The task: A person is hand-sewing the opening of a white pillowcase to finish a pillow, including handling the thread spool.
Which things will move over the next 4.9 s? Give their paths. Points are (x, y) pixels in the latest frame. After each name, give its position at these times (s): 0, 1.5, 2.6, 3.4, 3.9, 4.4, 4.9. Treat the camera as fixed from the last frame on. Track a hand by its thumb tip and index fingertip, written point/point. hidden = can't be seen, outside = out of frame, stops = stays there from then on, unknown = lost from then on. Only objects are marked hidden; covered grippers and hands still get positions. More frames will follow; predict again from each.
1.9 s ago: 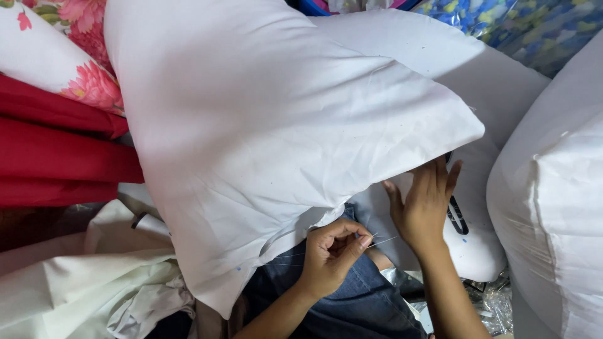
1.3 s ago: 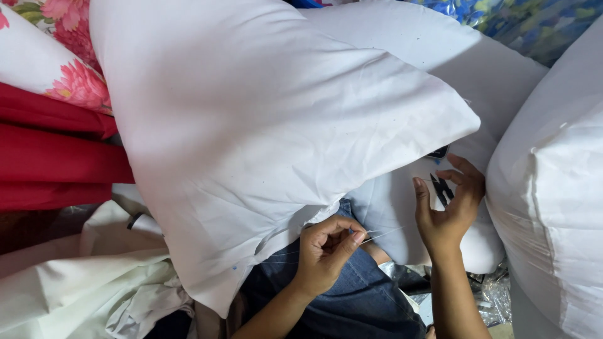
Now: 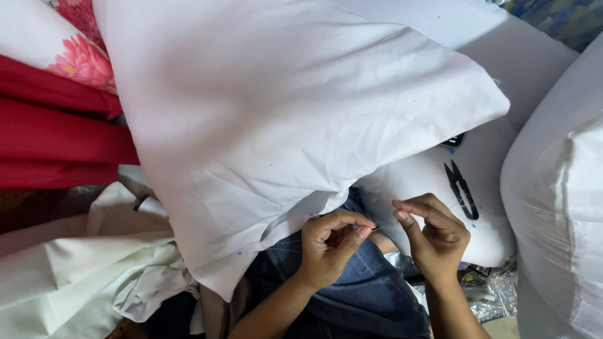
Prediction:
sewing needle with white thread: (379, 227) (371, 247) (371, 250) (371, 251) (369, 249) stops
left hand: (369, 228)/(372, 226) (365, 248)/(368, 245) (366, 251)/(369, 248) (366, 251)/(368, 247) (362, 249)/(367, 246) stops
right hand: (394, 213)/(395, 206) (370, 258)/(370, 249) (371, 260)/(371, 253) (371, 260)/(371, 251) (370, 260)/(370, 250) (366, 260)/(370, 249) (365, 258)/(369, 247)

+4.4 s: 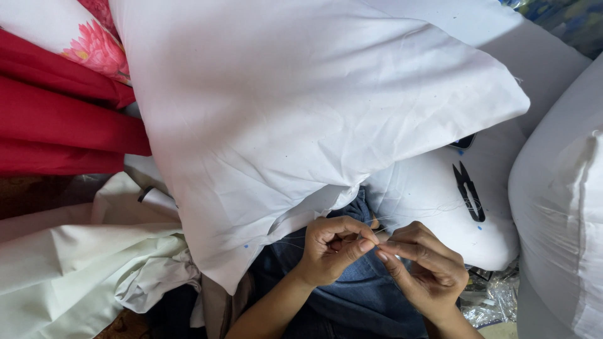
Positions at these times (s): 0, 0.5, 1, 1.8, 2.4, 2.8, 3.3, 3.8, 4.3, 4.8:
sewing needle with white thread: (378, 244) (377, 243) (376, 243) (376, 245) (377, 244) (373, 238) (369, 242) (367, 241) (380, 230) (372, 230)
left hand: (371, 244)/(374, 243) (370, 242)/(374, 242) (369, 242)/(373, 241) (370, 245)/(373, 242) (371, 243)/(374, 241) (371, 239)/(372, 239) (362, 240)/(367, 239) (356, 249)/(370, 226) (371, 240)/(373, 214) (349, 226)/(353, 209)
right hand: (377, 255)/(382, 244) (377, 253)/(381, 242) (376, 252)/(382, 242) (374, 253)/(380, 243) (376, 252)/(382, 243) (370, 247)/(375, 240) (368, 245)/(374, 240) (373, 249)/(375, 240) (387, 234)/(390, 228) (384, 237)/(382, 239)

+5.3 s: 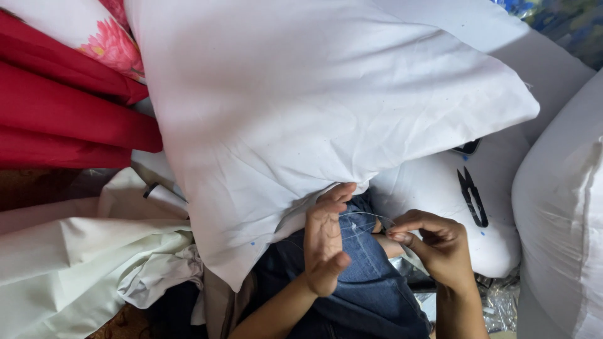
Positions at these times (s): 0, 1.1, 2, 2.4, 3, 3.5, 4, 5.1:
sewing needle with white thread: (375, 217) (369, 243) (362, 242) (374, 236) (379, 242) (382, 249) stops
left hand: (344, 253)/(345, 209) (354, 239)/(357, 240) (335, 236)/(351, 241) (362, 232)/(372, 240) (370, 241)/(377, 238) (372, 246)/(381, 246) stops
right hand: (393, 237)/(392, 233) (394, 256)/(385, 255) (376, 253)/(372, 254) (400, 260)/(397, 256) (380, 250)/(385, 241) (388, 257)/(383, 230) (384, 259)/(375, 229) (385, 257)/(377, 225)

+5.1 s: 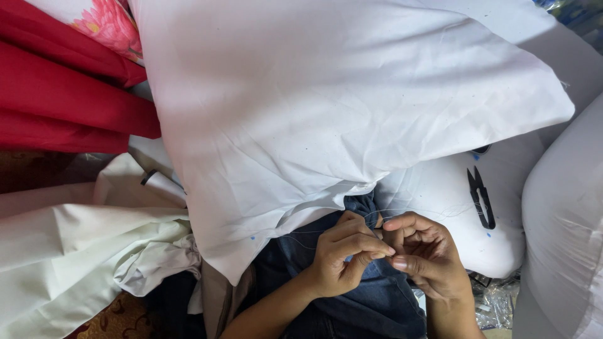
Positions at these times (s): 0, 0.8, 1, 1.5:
sewing needle with white thread: (391, 254) (387, 252) (376, 253) (324, 272)
left hand: (381, 251)/(391, 252) (377, 247)/(385, 245) (362, 243)/(373, 241) (205, 274)/(197, 272)
right hand: (392, 261)/(386, 227) (379, 261)/(377, 225) (380, 262)/(379, 225) (415, 286)/(423, 268)

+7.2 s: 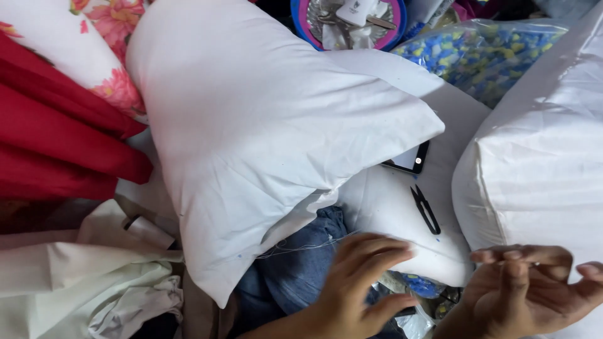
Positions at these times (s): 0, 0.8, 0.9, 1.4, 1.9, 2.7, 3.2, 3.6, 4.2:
sewing needle with white thread: (311, 246) (368, 252) (362, 242) (331, 253) (322, 248) (322, 243) (290, 269) (279, 256) (292, 254)
left hand: (414, 299)/(402, 255) (347, 269)/(355, 237) (324, 272)/(331, 240) (248, 284)/(254, 261) (190, 286)/(194, 273) (286, 268)/(274, 256) (223, 294)/(217, 283) (135, 284)/(144, 281) (141, 278)/(149, 275)
right hand: (517, 256)/(580, 270) (430, 208)/(460, 208) (418, 200)/(441, 203) (439, 196)/(426, 196) (437, 195)/(426, 197) (402, 220)/(401, 211) (341, 254)/(330, 255) (359, 251)/(354, 240) (379, 238)/(374, 236)

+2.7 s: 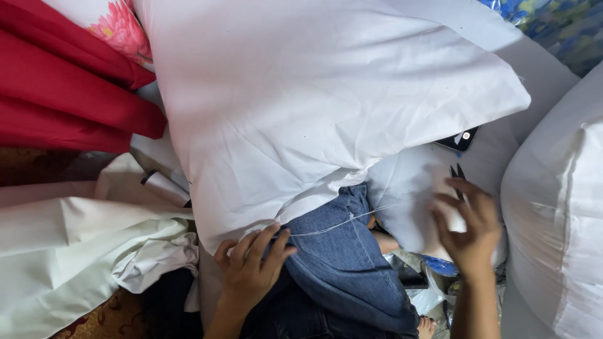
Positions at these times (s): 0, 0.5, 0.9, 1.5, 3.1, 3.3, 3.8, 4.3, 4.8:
sewing needle with white thread: (339, 223) (302, 246) (291, 232) (305, 230) (306, 237) (312, 234) (311, 226) (315, 228) (368, 218)
left hand: (298, 247)/(286, 233) (231, 263)/(226, 253) (144, 246)/(153, 244) (151, 240)/(159, 237) (186, 233)/(188, 239) (179, 219)/(184, 226) (146, 206)/(151, 216) (282, 271)/(292, 268) (305, 291)/(318, 300)
right hand: (434, 205)/(436, 195) (359, 237)/(347, 238) (381, 238)/(376, 225) (407, 226)/(401, 224) unknown

